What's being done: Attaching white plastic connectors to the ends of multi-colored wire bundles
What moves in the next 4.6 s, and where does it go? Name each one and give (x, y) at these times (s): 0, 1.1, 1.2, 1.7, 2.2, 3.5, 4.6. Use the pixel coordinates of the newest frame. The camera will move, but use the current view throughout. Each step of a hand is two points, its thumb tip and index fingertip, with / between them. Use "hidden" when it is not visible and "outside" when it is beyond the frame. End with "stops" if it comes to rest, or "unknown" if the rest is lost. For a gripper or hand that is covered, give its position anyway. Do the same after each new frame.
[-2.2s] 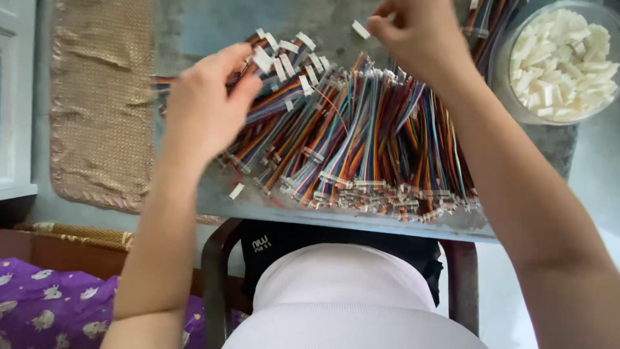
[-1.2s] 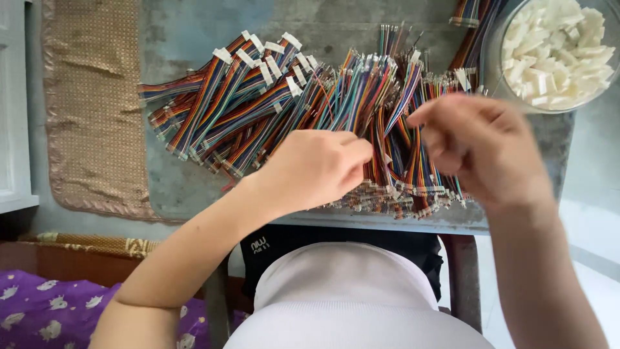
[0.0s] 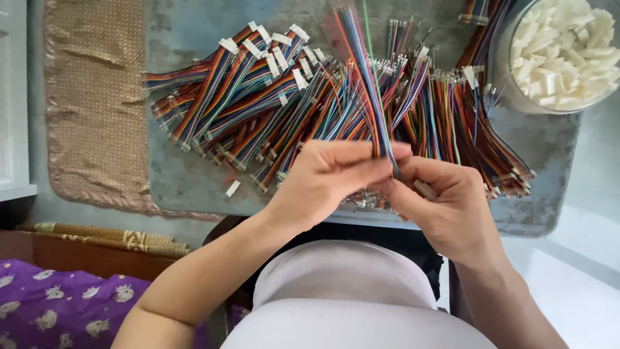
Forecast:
multi-colored wire bundle: (369, 102) (358, 189) (355, 178) (354, 181) (333, 178) (320, 187) (317, 174)
white plastic connector: hidden hidden hidden hidden (408, 148) (386, 175) (395, 175)
left hand: (390, 170)/(407, 149) (400, 160)/(390, 177) (393, 159)/(403, 159) (390, 156)/(394, 161) (373, 164)/(385, 156) (378, 197)/(390, 194) (376, 183)/(363, 198)
right hand: (381, 181)/(402, 205) (400, 130)/(386, 135) (415, 126)/(383, 130) (427, 121)/(382, 132) (407, 147)/(399, 128) (392, 186)/(378, 175) (403, 179)/(393, 169)

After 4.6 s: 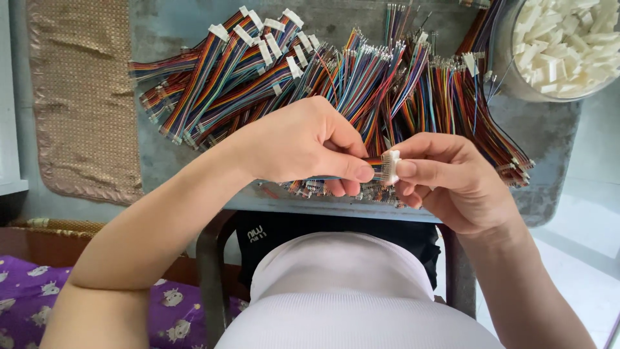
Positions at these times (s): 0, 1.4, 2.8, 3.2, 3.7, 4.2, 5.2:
multi-colored wire bundle: (310, 167) (311, 171) (236, 98) (218, 94) stops
multi-colored wire bundle: hidden hidden hidden (344, 108) (419, 83) (360, 83) (350, 176)
white plastic connector: (391, 167) (386, 155) (297, 63) (273, 65) stops
left hand: (372, 175)/(359, 191) (374, 164)/(360, 181) (286, 74)/(289, 81) (324, 131)/(298, 145) (362, 152)/(377, 93) (382, 133)/(393, 132) (386, 156)/(392, 164)
right hand: (400, 171)/(390, 160) (389, 158)/(388, 156) (411, 119)/(400, 115) (377, 154)/(356, 154) (365, 176)/(352, 158) (365, 173)/(391, 199) (408, 116)/(372, 128)

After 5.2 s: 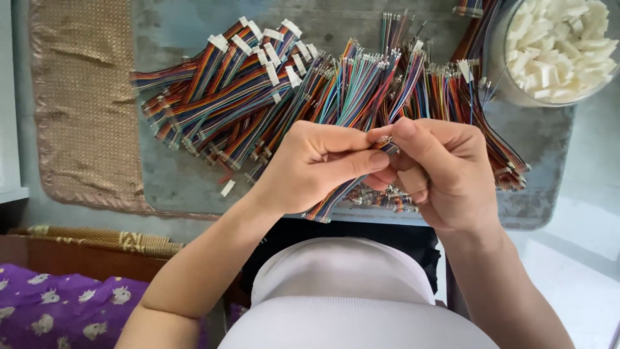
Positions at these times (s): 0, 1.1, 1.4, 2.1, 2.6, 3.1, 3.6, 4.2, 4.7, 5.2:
multi-colored wire bundle: (349, 182) (329, 176) (324, 192) (315, 196) (299, 189) (296, 189) (295, 186) (295, 184) (300, 177) (297, 175)
white plastic connector: hidden (389, 150) (374, 163) (368, 174) (373, 167) (373, 168) (373, 166) (363, 164) stops
left hand: (383, 163)/(390, 169) (362, 151)/(371, 157) (363, 180)/(368, 184) (361, 191)/(360, 202) (353, 183)/(346, 196) (357, 183)/(339, 198) (358, 180)/(333, 194) (355, 176)/(336, 189) (351, 171)/(329, 192) (354, 171)/(327, 192)
right hand: (404, 123)/(369, 135) (391, 157)/(379, 105) (386, 161)/(372, 145) (369, 170)/(358, 158) (381, 176)/(365, 156) (382, 176)/(365, 154) (380, 172)/(371, 154) (362, 171)/(362, 160) (367, 174)/(368, 166) (362, 175)/(366, 166)

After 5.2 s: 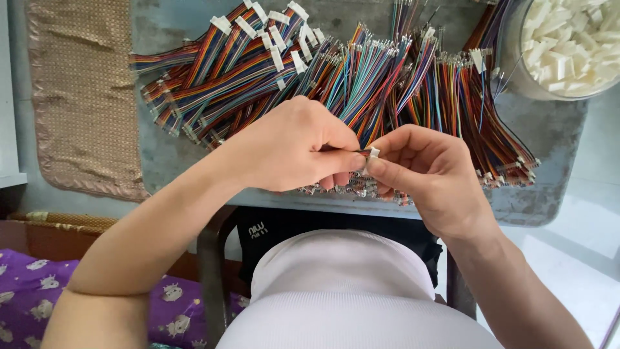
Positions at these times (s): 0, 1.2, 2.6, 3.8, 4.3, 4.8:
multi-colored wire bundle: (302, 165) (300, 152) (210, 92) (268, 111) (247, 71) (247, 71)
multi-colored wire bundle: hidden hidden hidden hidden (349, 116) (361, 121)
white plastic connector: (372, 159) (371, 152) (264, 42) (324, 73) (266, 8) (266, 8)
white plastic connector: (305, 49) (305, 49) (308, 33) hidden (442, 87) (372, 193)
left hand: (362, 162)/(333, 183) (358, 143)/(346, 147) (256, 54)/(257, 71) (309, 83)/(298, 92) (336, 179)/(328, 130) (342, 151)/(343, 129)
right hand: (369, 166)/(373, 157) (371, 157)/(374, 149) (301, 40)/(310, 24) (322, 81)/(329, 97) (450, 51)/(429, 43) (355, 170)/(356, 183)

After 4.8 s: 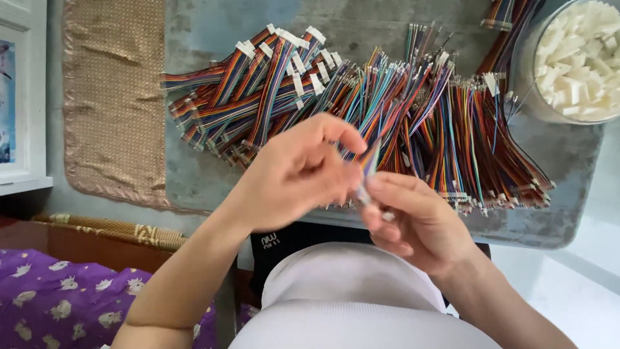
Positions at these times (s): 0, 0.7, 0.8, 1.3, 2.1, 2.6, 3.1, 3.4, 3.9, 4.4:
multi-colored wire bundle: (378, 145) (417, 99) (410, 89) (365, 128) (364, 198) (370, 197) (371, 194) (367, 198) (356, 195) (360, 194)
white plastic connector: (387, 215) hidden hidden hidden hidden hidden hidden hidden (417, 160) (405, 187)
left hand: (360, 175)/(362, 154) (397, 180)/(417, 155) (403, 169)/(416, 151) (362, 83)/(387, 77) (402, 180)/(372, 199) (410, 181)/(365, 195) (409, 174)/(394, 196) (406, 181)/(392, 199) (390, 184)/(398, 185) (389, 188)/(397, 189)
right hand: (370, 190)/(371, 203) (386, 191)/(387, 202) (388, 186)/(404, 207) (374, 212)/(374, 220) (429, 144)/(395, 148) (414, 149)/(400, 152) (429, 148)/(399, 148) (407, 154)/(390, 145) (433, 164)/(415, 105) (404, 192)/(394, 145)

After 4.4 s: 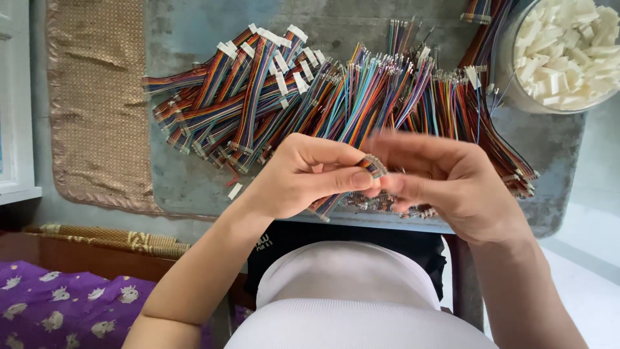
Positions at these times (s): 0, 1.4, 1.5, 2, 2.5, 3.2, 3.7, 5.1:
multi-colored wire bundle: (341, 189) (309, 199) (309, 200) (306, 197) (309, 190) (310, 183) (303, 175) (218, 81)
white plastic connector: (385, 180) (383, 181) (384, 180) (382, 177) (381, 177) (375, 177) (369, 172) hidden
left hand: (368, 181)/(377, 182) (364, 199)/(353, 211) (364, 201)/(352, 212) (367, 191)/(352, 207) (366, 192)/(348, 201) (354, 181)/(341, 203) (352, 174)/(327, 196) (256, 100)/(238, 37)
right hand: (386, 186)/(376, 140) (393, 189)/(374, 168) (393, 188)/(377, 168) (390, 187)/(376, 165) (388, 183)/(377, 167) (375, 181)/(374, 171) (367, 179)/(367, 173) (530, 46)/(577, 14)

